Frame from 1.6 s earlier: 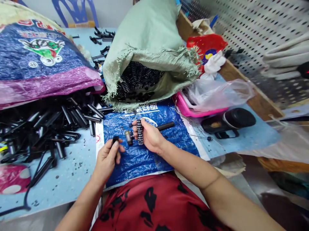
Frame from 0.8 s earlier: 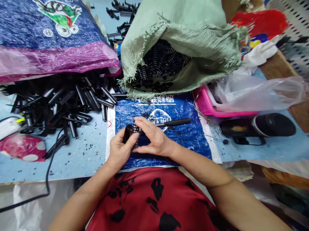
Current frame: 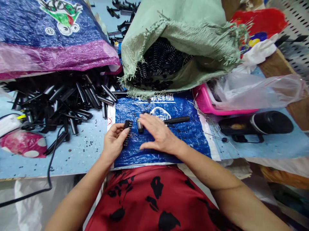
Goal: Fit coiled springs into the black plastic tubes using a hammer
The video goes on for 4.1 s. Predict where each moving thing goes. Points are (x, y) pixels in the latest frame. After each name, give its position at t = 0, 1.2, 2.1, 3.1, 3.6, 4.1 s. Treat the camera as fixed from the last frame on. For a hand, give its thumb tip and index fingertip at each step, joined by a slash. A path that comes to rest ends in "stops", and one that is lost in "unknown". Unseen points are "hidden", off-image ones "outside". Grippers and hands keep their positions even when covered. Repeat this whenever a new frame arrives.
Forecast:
small hammer with black grip: (165, 122) (160, 130) (160, 124) stops
black plastic tube: (126, 130) (95, 168) hidden hidden hidden hidden
black plastic tube: hidden hidden hidden (127, 128) (125, 131) (130, 135)
bunch of coiled springs: hidden hidden (151, 70) (145, 127) (134, 133) (133, 139)
left hand: (129, 130)/(127, 128) (99, 165)/(95, 159) unknown
right hand: (142, 144)/(142, 120) (154, 131)/(152, 129) (149, 70)/(150, 68) (147, 112)/(136, 118) (134, 153)/(136, 118) (131, 156)/(133, 125)

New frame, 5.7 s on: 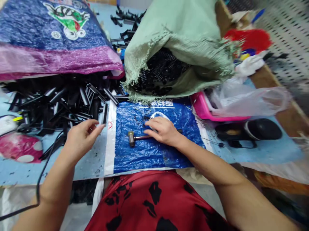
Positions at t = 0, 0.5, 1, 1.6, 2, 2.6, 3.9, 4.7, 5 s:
small hammer with black grip: (154, 136) (154, 136) (154, 136) (154, 136) (154, 136) (154, 136) (140, 148) (149, 138) (149, 138)
black plastic tube: hidden (99, 112) (108, 127) (130, 136) (139, 129) (135, 135) (120, 138) hidden hidden
bunch of coiled springs: hidden hidden (151, 90) (160, 126) (146, 125) (139, 139) hidden hidden hidden
left hand: (103, 128)/(100, 128) (103, 120)/(100, 122) (114, 120)/(108, 120) (135, 129)/(135, 131) (149, 132)/(143, 132) (134, 129)/(138, 133) (127, 140)/(120, 137) (84, 129)/(79, 133) (81, 129)/(73, 129)
right hand: (147, 129)/(147, 125) (140, 78)/(143, 75) (151, 98)/(152, 91) (164, 109)/(151, 115) (151, 121)/(142, 115) (138, 158)/(138, 130) (137, 154)/(133, 151) (146, 121)/(145, 123) (154, 76)/(158, 76)

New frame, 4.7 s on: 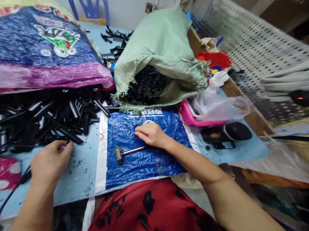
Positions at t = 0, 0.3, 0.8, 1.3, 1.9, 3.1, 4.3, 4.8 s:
black plastic tube: hidden (64, 136) (95, 151) (91, 140) (125, 140) (107, 150) hidden hidden
bunch of coiled springs: hidden hidden hidden (142, 121) (132, 136) hidden hidden hidden
black plastic tube: hidden hidden hidden hidden (60, 152) (60, 152) (60, 152) (76, 141)
left hand: (74, 144)/(68, 149) (71, 145)/(62, 144) (102, 141)/(93, 140) (96, 131)/(94, 129) (136, 140)/(132, 139) (113, 150)/(110, 147) (58, 167)/(52, 157) unknown
right hand: (138, 131)/(137, 133) (143, 88)/(147, 88) (139, 96)/(139, 88) (138, 106)/(135, 111) (135, 131)/(126, 125) (141, 150)/(139, 148) (133, 158)/(132, 154) (191, 141)/(189, 138)

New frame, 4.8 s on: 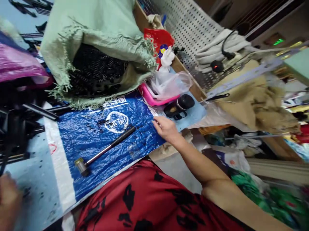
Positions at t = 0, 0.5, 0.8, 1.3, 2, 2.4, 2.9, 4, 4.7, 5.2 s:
small hammer with black grip: (106, 150) (106, 150) (106, 150) (106, 150) (106, 150) (106, 150) (106, 150) (106, 150) (104, 143) (104, 160)
black plastic tube: (3, 175) (27, 152) (17, 165) (43, 158) (47, 168) (43, 175) (33, 171) (82, 153) (71, 157) (68, 160)
bunch of coiled springs: hidden hidden hidden hidden (108, 114) (97, 130) (100, 138) (83, 156) (72, 156) hidden
right hand: (152, 123)/(150, 120) (161, 119)/(159, 117) (158, 117)/(156, 114) (106, 87)/(106, 90) (105, 105)/(102, 109) (91, 115)/(90, 126) (94, 121)/(88, 130) (87, 175)/(76, 141) (102, 145)/(99, 143) (106, 159)/(101, 158)

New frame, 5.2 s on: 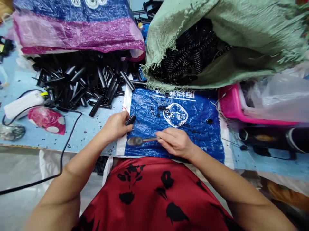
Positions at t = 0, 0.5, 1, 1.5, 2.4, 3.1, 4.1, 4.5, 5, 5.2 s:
small hammer with black grip: (158, 139) (166, 127) stops
black plastic tube: hidden hidden (108, 118) (131, 114) (149, 125) (152, 126) (155, 123) (151, 124) stops
bunch of coiled springs: hidden hidden hidden (174, 112) (161, 120) (164, 120) (169, 117) (162, 118) (155, 128) (153, 128)
left hand: (128, 130)/(123, 127) (100, 105)/(97, 108) (110, 115)/(109, 118) (137, 109)/(133, 110) (159, 130)/(153, 126) (162, 131)/(154, 129) (169, 129)/(158, 122) (162, 126)/(154, 127) (155, 119)/(154, 120) (154, 121)/(152, 119)
right hand: (159, 139)/(155, 135) (170, 110)/(168, 109) (196, 60)/(202, 50) (177, 91)/(165, 102) (178, 100)/(167, 102) (170, 116)/(161, 110) (177, 108)/(161, 109) (157, 141)/(172, 107) (148, 142)/(154, 115) (147, 141)/(155, 114)

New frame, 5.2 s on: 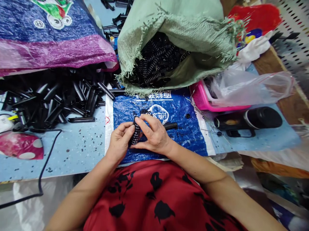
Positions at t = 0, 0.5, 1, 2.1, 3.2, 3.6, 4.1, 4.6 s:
small hammer with black grip: (166, 127) (153, 128) (137, 143) (145, 127) stops
black plastic tube: (133, 131) (118, 132) (118, 132) hidden hidden hidden hidden hidden
black plastic tube: (82, 120) (82, 120) (82, 120) (82, 120) (109, 128) (116, 129) (124, 126) (131, 128)
bunch of coiled springs: hidden hidden hidden hidden (153, 114) (148, 119) (132, 120) (135, 134)
left hand: (135, 127)/(135, 125) (122, 136)/(117, 134) (124, 137)/(113, 135) (87, 131)/(87, 132) (113, 122)/(114, 123) (120, 126)/(123, 131) (137, 127)/(132, 128) (131, 125)/(134, 124)
right hand: (132, 148)/(134, 120) (150, 133)/(144, 128) (137, 145)/(132, 140) (138, 132)/(139, 127) (156, 99)/(146, 108) (148, 101)/(138, 109) (134, 143)/(135, 106) (134, 149)/(136, 121)

